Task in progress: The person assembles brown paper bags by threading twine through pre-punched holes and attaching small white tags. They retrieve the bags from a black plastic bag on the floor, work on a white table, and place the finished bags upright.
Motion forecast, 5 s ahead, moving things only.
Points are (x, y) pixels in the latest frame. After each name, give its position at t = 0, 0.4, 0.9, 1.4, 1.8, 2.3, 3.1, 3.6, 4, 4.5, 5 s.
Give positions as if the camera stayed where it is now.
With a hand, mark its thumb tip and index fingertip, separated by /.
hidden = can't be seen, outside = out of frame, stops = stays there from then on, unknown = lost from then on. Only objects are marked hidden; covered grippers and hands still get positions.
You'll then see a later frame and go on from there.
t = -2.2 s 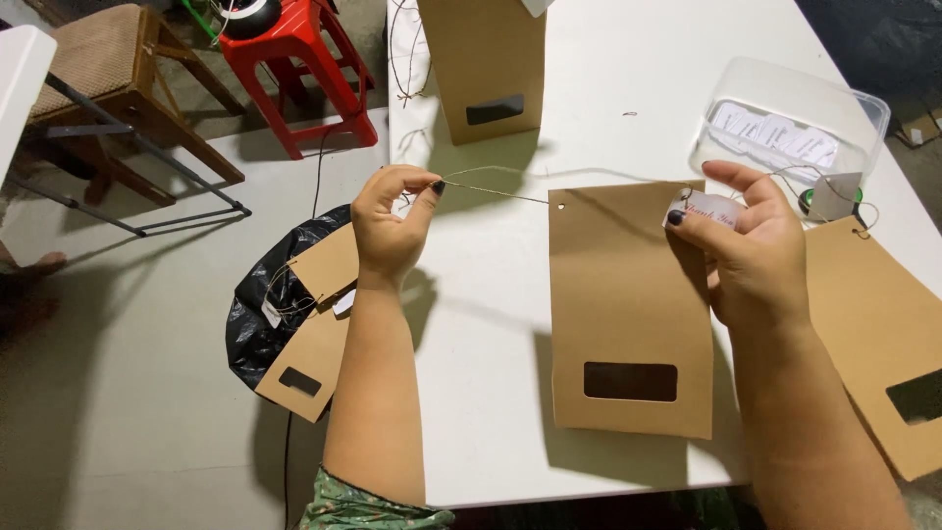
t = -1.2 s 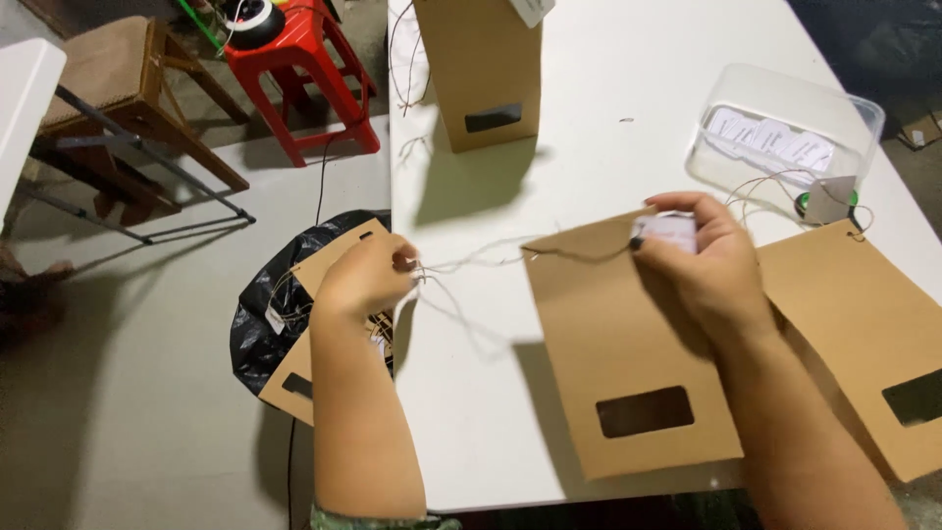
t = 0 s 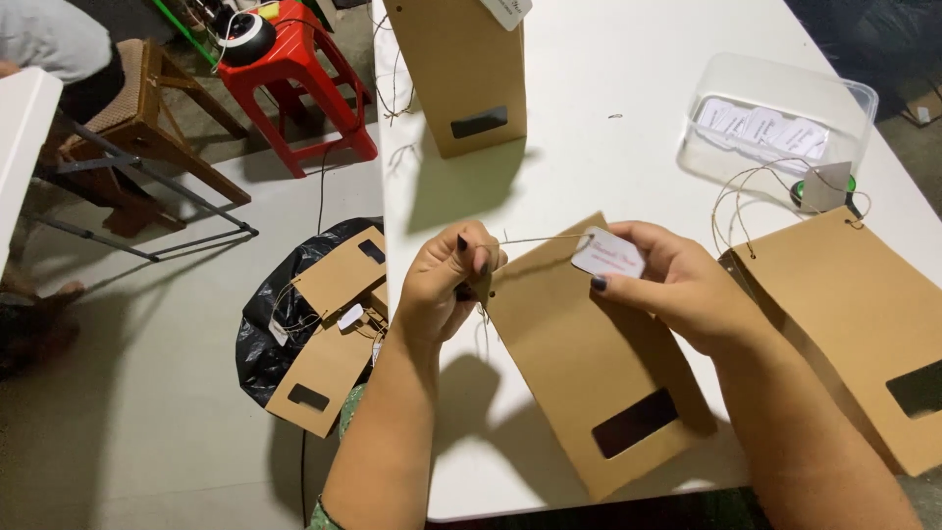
brown paper bag with window, twine and tag: (596, 353) (597, 385) (579, 381) (661, 299) (678, 286) (680, 273) (666, 290) (614, 382) (566, 390) (581, 397) (579, 373)
left hand: (468, 231)/(477, 270) (489, 235)/(496, 251) (479, 223)/(488, 232) (522, 280)/(532, 290) (491, 275)/(490, 283) (476, 249)/(467, 262) (439, 217)/(438, 235) (338, 215)/(351, 212) (318, 217)/(318, 227) (398, 237)/(381, 224) (490, 250)/(498, 269)
right hand: (594, 292)/(585, 243) (617, 319)/(593, 252) (628, 276)/(603, 257) (744, 183)/(753, 166) (780, 178)/(787, 162) (787, 173)/(795, 159) (761, 180)/(771, 169) (617, 265)/(611, 258) (595, 280)/(590, 274) (602, 278)/(604, 276) (618, 259)/(610, 255)

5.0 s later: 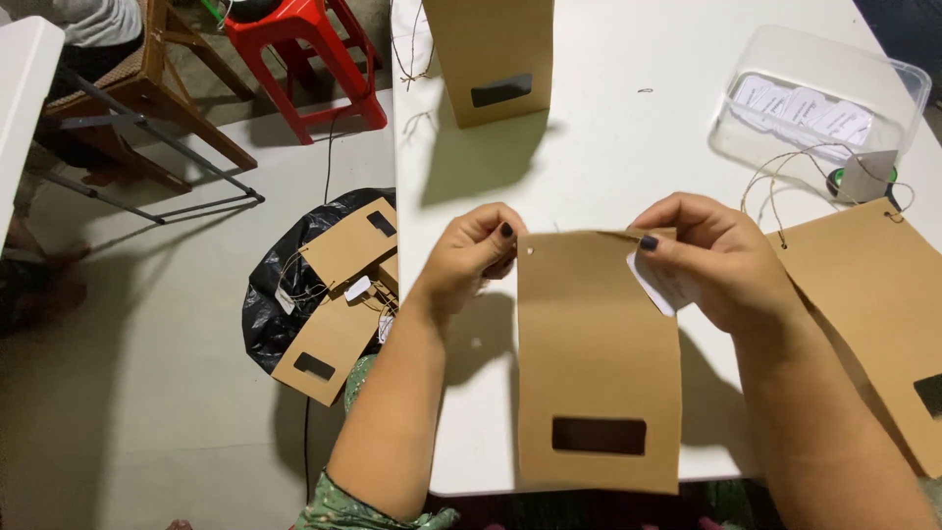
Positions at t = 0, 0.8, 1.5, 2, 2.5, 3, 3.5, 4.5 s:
brown paper bag with window, twine and tag: (598, 358) (676, 264) (479, 67) (481, 46) stops
brown paper bag with window, twine and tag: (880, 327) (880, 327) (880, 327) (880, 337) (661, 400) (630, 398) (635, 394) (627, 402)
left hand: (512, 226)/(518, 246) (573, 334)/(597, 248) (460, 166)/(437, 92) (480, 133)/(441, 68) (530, 203)/(526, 169) (551, 275)/(556, 263) (562, 308)/(561, 269) (550, 288)/(551, 287)
right hand: (647, 241)/(638, 237) (819, 195)/(857, 195) (707, 246)/(715, 217) (921, 343)/outside (694, 404)/(702, 314) (633, 294)/(622, 266) (599, 287)/(598, 273) (683, 243)/(678, 251)

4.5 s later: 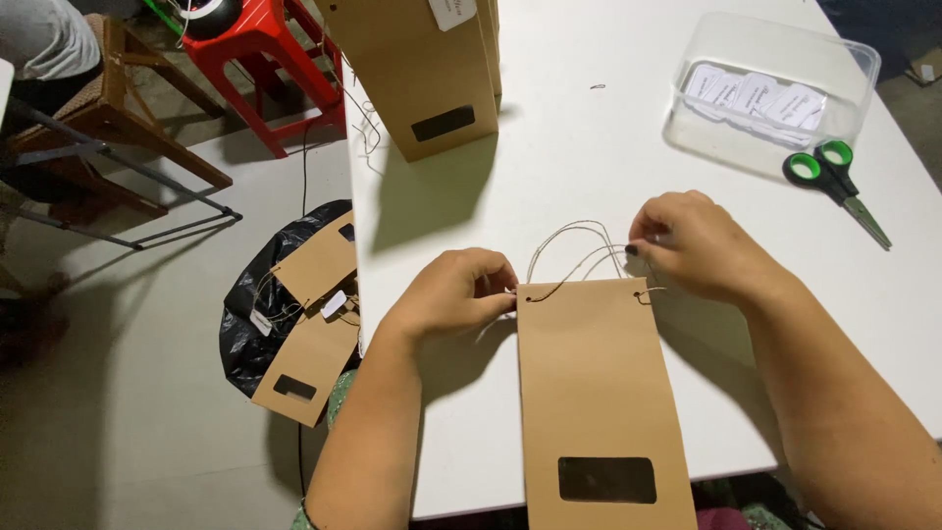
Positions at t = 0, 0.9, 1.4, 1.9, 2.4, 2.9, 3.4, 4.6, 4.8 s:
brown paper bag with window, twine and tag: (598, 409) (604, 415) (498, 405) (508, 379) (547, 400) (568, 422) stops
left hand: (510, 302)/(511, 300) (512, 299)/(517, 306) (438, 246)/(433, 257) (472, 221)/(466, 238) (520, 241)/(513, 256) (556, 294)/(561, 284) (548, 301)/(546, 277) (546, 291)/(543, 294) (551, 301)/(549, 300)
right hand: (643, 244)/(638, 252) (593, 297)/(583, 287) (602, 259)/(596, 254) (631, 256)/(610, 242) (578, 334)/(574, 323) (590, 276)/(585, 270) (568, 288)/(572, 287) (569, 295)/(571, 298) (571, 306)/(583, 315)

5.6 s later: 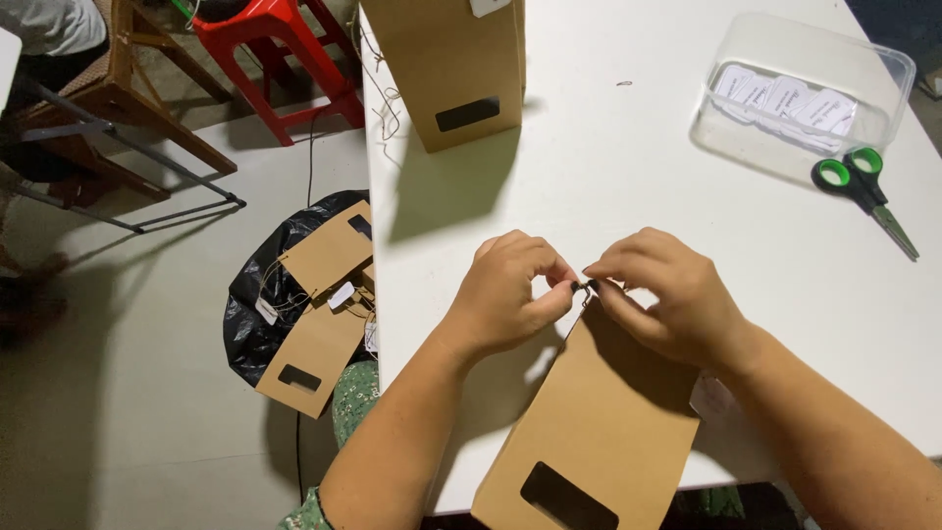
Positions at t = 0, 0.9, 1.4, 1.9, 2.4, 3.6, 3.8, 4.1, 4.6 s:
brown paper bag with window, twine and tag: (596, 427) (595, 428) (585, 422) (583, 423) (596, 432) (639, 434) (636, 432) (625, 439) (585, 390)
left hand: (570, 286)/(566, 290) (569, 284)/(569, 283) (534, 247)/(525, 238) (533, 297)/(548, 304) (529, 318)/(536, 328) (488, 264)/(507, 279) (486, 264)/(476, 274) (593, 354)/(599, 292) (536, 292)/(519, 273)
right hand: (597, 280)/(593, 274) (601, 271)/(594, 271) (668, 281)/(658, 283) (629, 294)/(617, 298) (700, 196)/(700, 205) (631, 344)/(677, 340) (631, 341)/(619, 318) (603, 349)/(591, 305) (670, 294)/(620, 236)

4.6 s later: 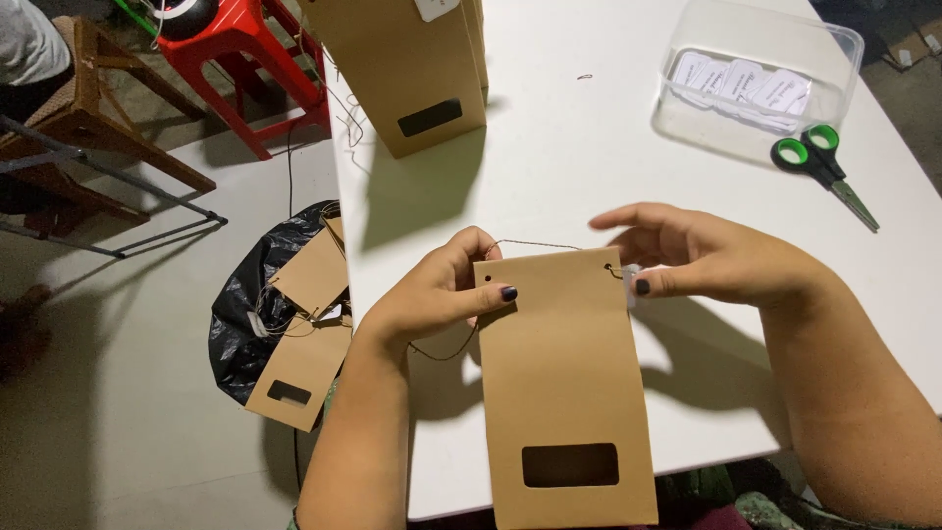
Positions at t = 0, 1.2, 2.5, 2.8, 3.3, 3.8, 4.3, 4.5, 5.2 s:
brown paper bag with window, twine and tag: (562, 386) (573, 424) (576, 438) (573, 437) (574, 437) (573, 435) (576, 433) (577, 433) (598, 369)
left hand: (508, 292)/(492, 274) (531, 298)/(508, 203) (552, 301)/(557, 290) (530, 292)/(535, 296) (534, 304)/(529, 316) (524, 314)/(521, 323) (496, 296)/(494, 308) (496, 308)/(491, 318) (512, 330)/(494, 329)
right hand: (638, 285)/(589, 231) (611, 286)/(595, 276) (609, 294)/(586, 290) (621, 291)/(590, 292) (586, 289)/(569, 259) (608, 292)/(591, 302) (610, 300)/(598, 301) (595, 316)/(584, 317) (632, 246)/(621, 234)

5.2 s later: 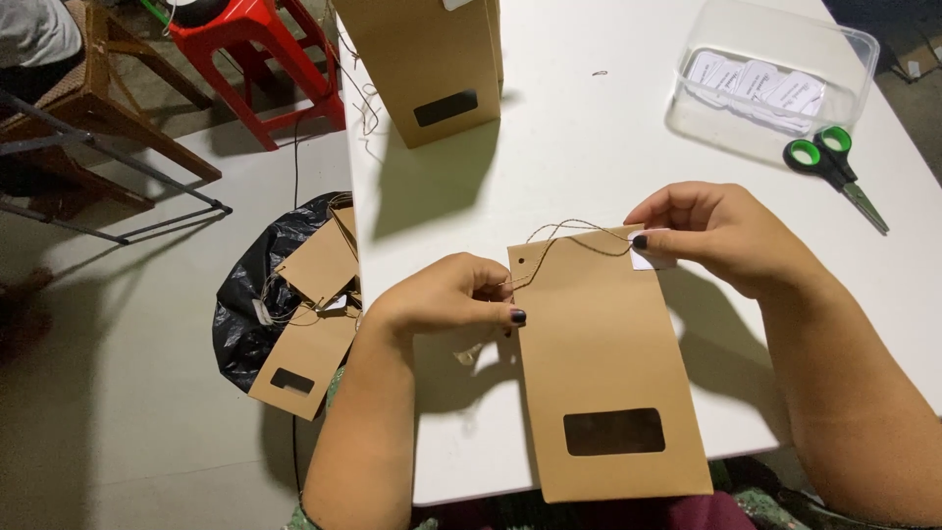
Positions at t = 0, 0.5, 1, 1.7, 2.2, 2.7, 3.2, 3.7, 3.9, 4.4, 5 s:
brown paper bag with window, twine and tag: (603, 361) (616, 362) (630, 351) (626, 377) (597, 369) (582, 384) (609, 391) (590, 402) (599, 397) (603, 397) (599, 357)
left hand: (519, 320)/(501, 319) (449, 226)/(441, 245) (461, 252)/(451, 252) (509, 314)/(493, 332) (486, 286)/(470, 300) (493, 281)/(482, 294) (433, 272)/(416, 280) (524, 273)/(537, 221) (533, 275)/(525, 274) (519, 280)/(513, 298) (515, 270)/(511, 275)
right hand: (640, 240)/(629, 229) (648, 245)/(632, 218) (652, 236)/(641, 208) (636, 232)/(617, 236) (635, 259)/(615, 228) (614, 262)/(611, 282) (644, 262)/(626, 273) (618, 278)/(610, 293) (630, 270)/(617, 286) (628, 265)/(605, 266) (606, 252)/(621, 254)

